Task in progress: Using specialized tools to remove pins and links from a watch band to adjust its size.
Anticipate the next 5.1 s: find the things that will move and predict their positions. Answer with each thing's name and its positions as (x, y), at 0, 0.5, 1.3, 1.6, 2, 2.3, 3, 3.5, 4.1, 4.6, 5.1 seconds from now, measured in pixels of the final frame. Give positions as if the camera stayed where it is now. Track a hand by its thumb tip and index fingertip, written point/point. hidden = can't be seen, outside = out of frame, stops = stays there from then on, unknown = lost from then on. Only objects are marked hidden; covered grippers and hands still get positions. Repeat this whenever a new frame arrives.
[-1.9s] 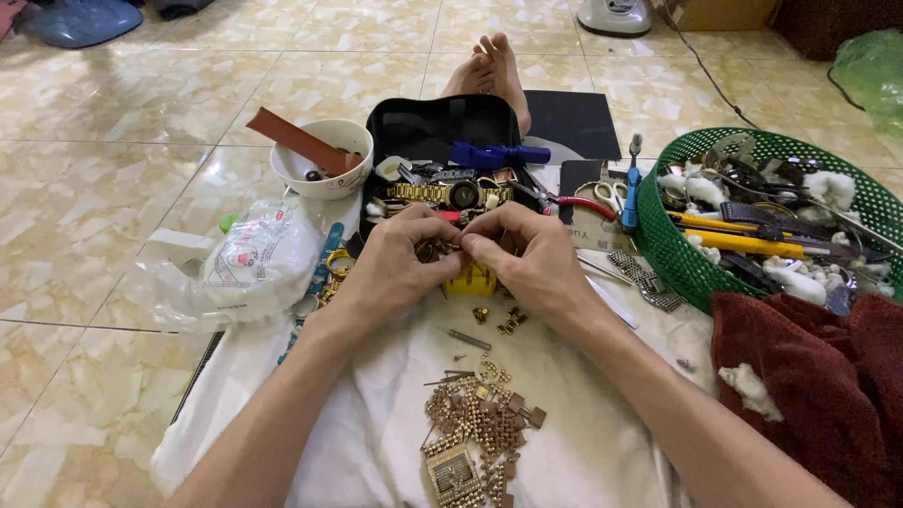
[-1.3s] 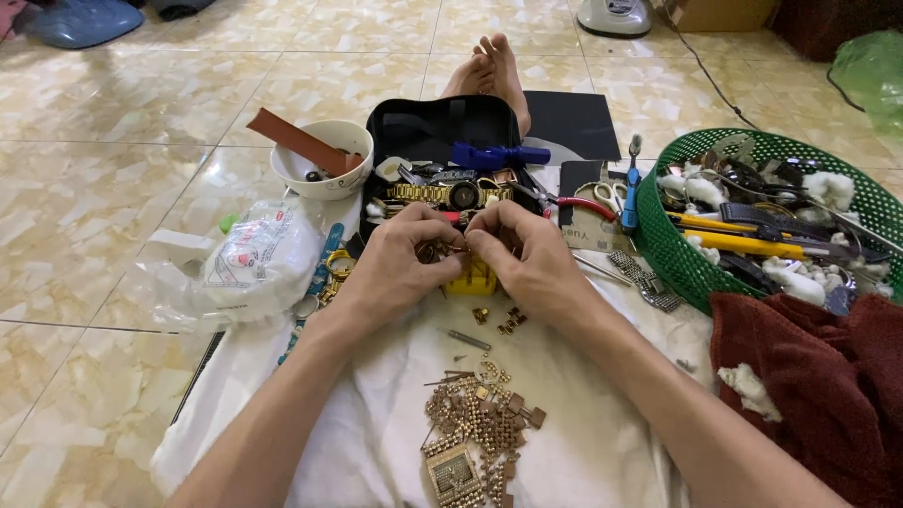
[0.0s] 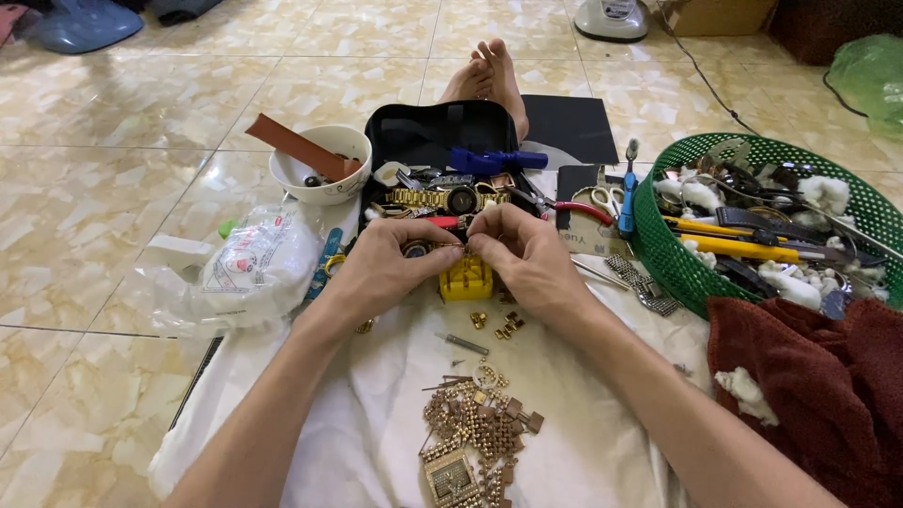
small metal watchmaker's hammer: (584, 267) (584, 267) (584, 267) (584, 267) (584, 267) (584, 267) (584, 267) (584, 267) (584, 267) (584, 267) (540, 245)
left hand: (455, 255)/(460, 248) (460, 256)/(461, 248) (463, 268)/(464, 257) (463, 260)/(462, 253) (462, 258)/(462, 250) (456, 258)/(461, 247) (450, 249)/(454, 242) (434, 244)/(442, 234) (434, 256)/(443, 244) stops
right hand: (473, 241)/(466, 230) (474, 243)/(463, 235) (469, 253)/(458, 246) (468, 246)/(461, 242) (476, 249)/(459, 237) (483, 252)/(462, 245) (475, 283)/(467, 225) (475, 294)/(471, 231) (484, 292)/(476, 231) (520, 253)/(517, 220) (554, 250)/(556, 254)

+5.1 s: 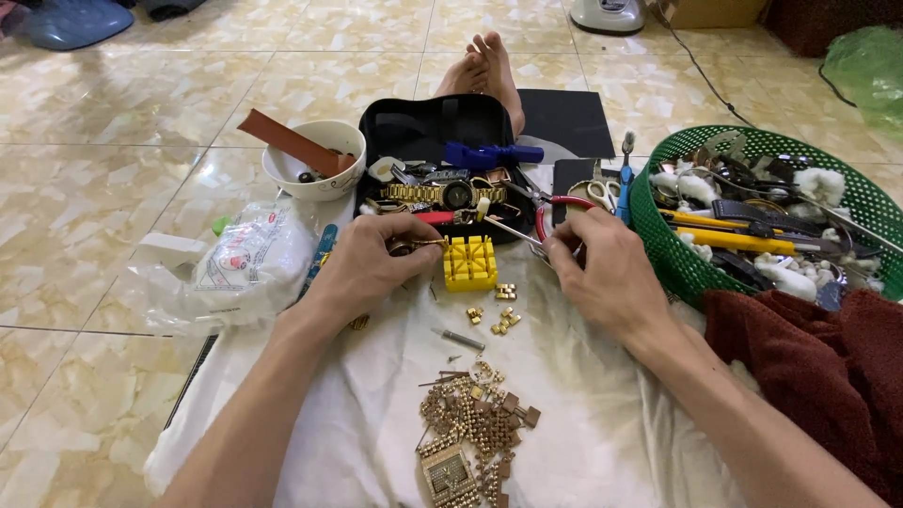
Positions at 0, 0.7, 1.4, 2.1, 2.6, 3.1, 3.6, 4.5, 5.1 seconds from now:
small metal watchmaker's hammer: (536, 241) (534, 236) (540, 218) (529, 229) (517, 229) (516, 232) (525, 218) (519, 233) (521, 233)
right hand: (551, 247)/(552, 251) (532, 239)/(530, 232) (536, 215)/(529, 211) (538, 232)/(527, 227) (535, 233)/(519, 230) (530, 237)/(515, 233) (545, 225)/(528, 215) (531, 241)/(518, 237) (532, 241)/(519, 239)

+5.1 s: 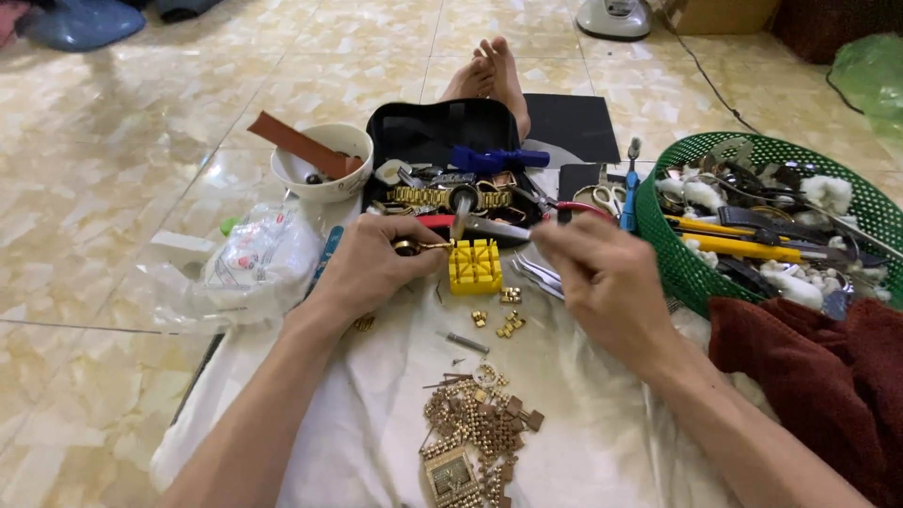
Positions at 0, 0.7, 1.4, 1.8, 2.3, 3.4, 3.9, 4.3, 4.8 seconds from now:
right hand: (535, 242)/(523, 240) (536, 250)/(515, 246) (555, 236)/(533, 224) (541, 250)/(521, 249) (552, 232)/(531, 223) (553, 232)/(533, 219) (545, 251)/(524, 246) (550, 242)/(531, 241) (543, 259)/(518, 257)

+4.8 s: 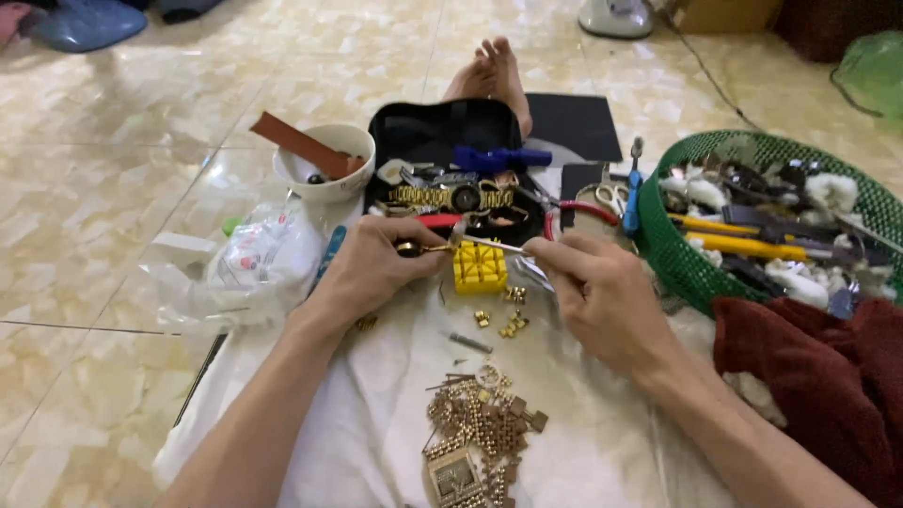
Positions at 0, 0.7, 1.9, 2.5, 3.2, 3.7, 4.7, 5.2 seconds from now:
gold watch with blue dial: (408, 248) (408, 249) (407, 246) (404, 245) (422, 249) (427, 247) (432, 240) (409, 249)
small metal watchmaker's hammer: (522, 250) (533, 227) (541, 234) (539, 246) (539, 246) (540, 246) stops
left hand: (446, 261)/(445, 250) (441, 267)/(445, 252) (442, 249)/(450, 240) (438, 242)/(450, 241) (437, 236)/(446, 246) (437, 234)/(444, 241) (432, 223)/(448, 239) (447, 249)/(455, 236)
right hand: (545, 259)/(520, 256) (555, 241)/(530, 235) (556, 249)/(540, 235) (552, 257)/(537, 243) (551, 259)/(537, 242) (549, 257)/(536, 242) (556, 261)/(538, 242) (565, 255)/(552, 244)

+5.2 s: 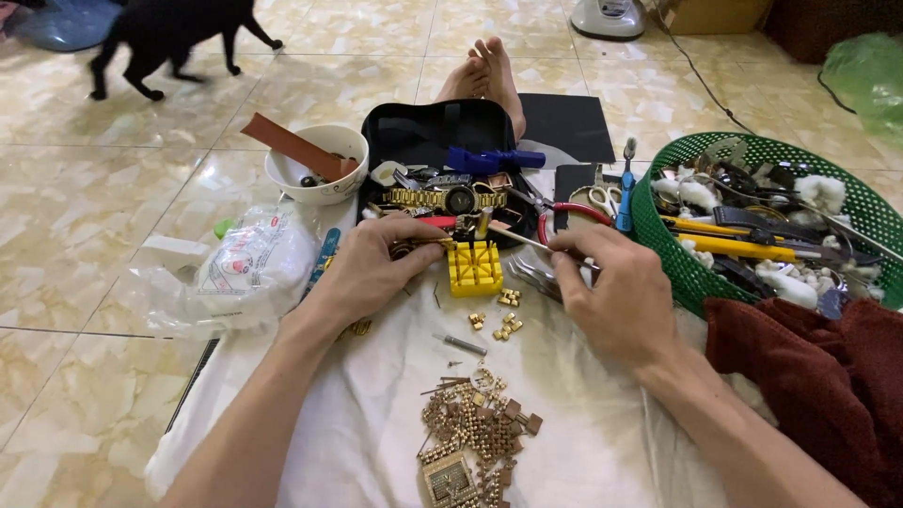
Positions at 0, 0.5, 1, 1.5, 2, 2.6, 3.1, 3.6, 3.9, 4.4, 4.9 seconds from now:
gold watch with blue dial: (404, 250) (402, 245) (404, 247) (404, 246) (403, 248) (402, 248) (403, 248) (404, 249) (403, 247) (412, 238) (425, 226)
small metal watchmaker's hammer: (540, 247) (528, 240) (526, 229) (516, 247) (525, 224) (519, 240) (520, 235) (526, 226) (536, 226) (537, 239) (587, 270)
left hand: (441, 249)/(449, 236) (444, 256)/(447, 239) (441, 254)/(444, 239) (439, 256)/(444, 240) (442, 260)/(443, 242) (439, 255)/(445, 240) (440, 259)/(441, 243) (446, 259)/(445, 240) (449, 253)/(446, 236) (410, 192)/(419, 194) (384, 187)/(404, 188)
right hand: (559, 255)/(546, 244) (539, 246)/(526, 239) (541, 233)/(525, 229) (536, 251)/(520, 245) (547, 234)/(529, 226) (533, 241)/(516, 244) (540, 241)/(523, 247) (550, 235)/(534, 226) (560, 235)/(551, 229) (520, 247)/(512, 224) (456, 256)/(457, 251)

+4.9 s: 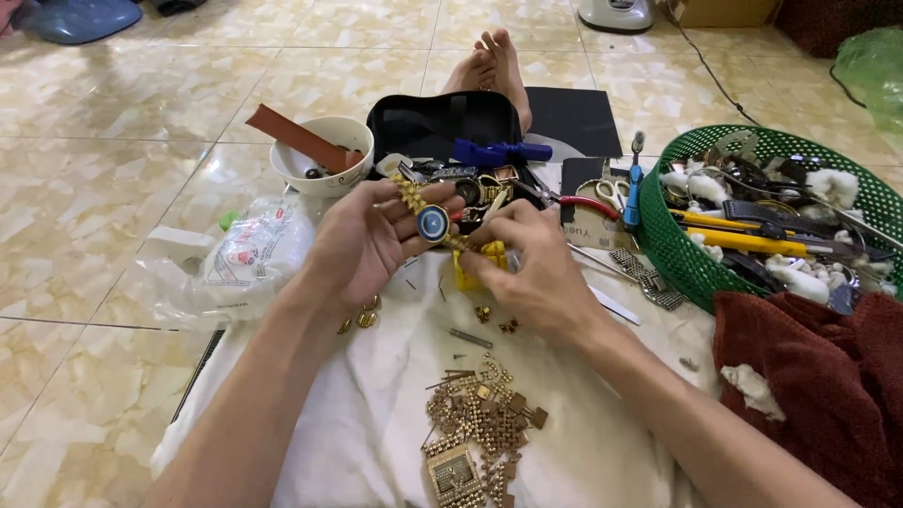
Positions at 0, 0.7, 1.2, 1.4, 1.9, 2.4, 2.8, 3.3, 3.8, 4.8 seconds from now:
gold watch with blue dial: (432, 222) (439, 214) (443, 220) (443, 228) (418, 243) (405, 239) stops
small gold band link: (514, 322) (514, 322) (514, 322) (514, 322) (514, 322) (514, 322) (512, 315) (487, 237) (464, 300) (464, 300)
left hand: (391, 182)/(411, 183) (428, 232)/(403, 182) (415, 210)/(407, 181) (445, 230)/(431, 193) (455, 256)/(460, 237) (450, 241)/(454, 232) (453, 241)/(459, 229) stops
right hand: (462, 252)/(464, 247) (492, 245)/(481, 217) (496, 244)/(484, 215) (502, 234)/(487, 206) (483, 243)/(465, 227) (523, 316)/(501, 304) (519, 317)/(505, 304) (494, 254)/(483, 233) (516, 280)/(506, 268) (490, 243)/(477, 227)

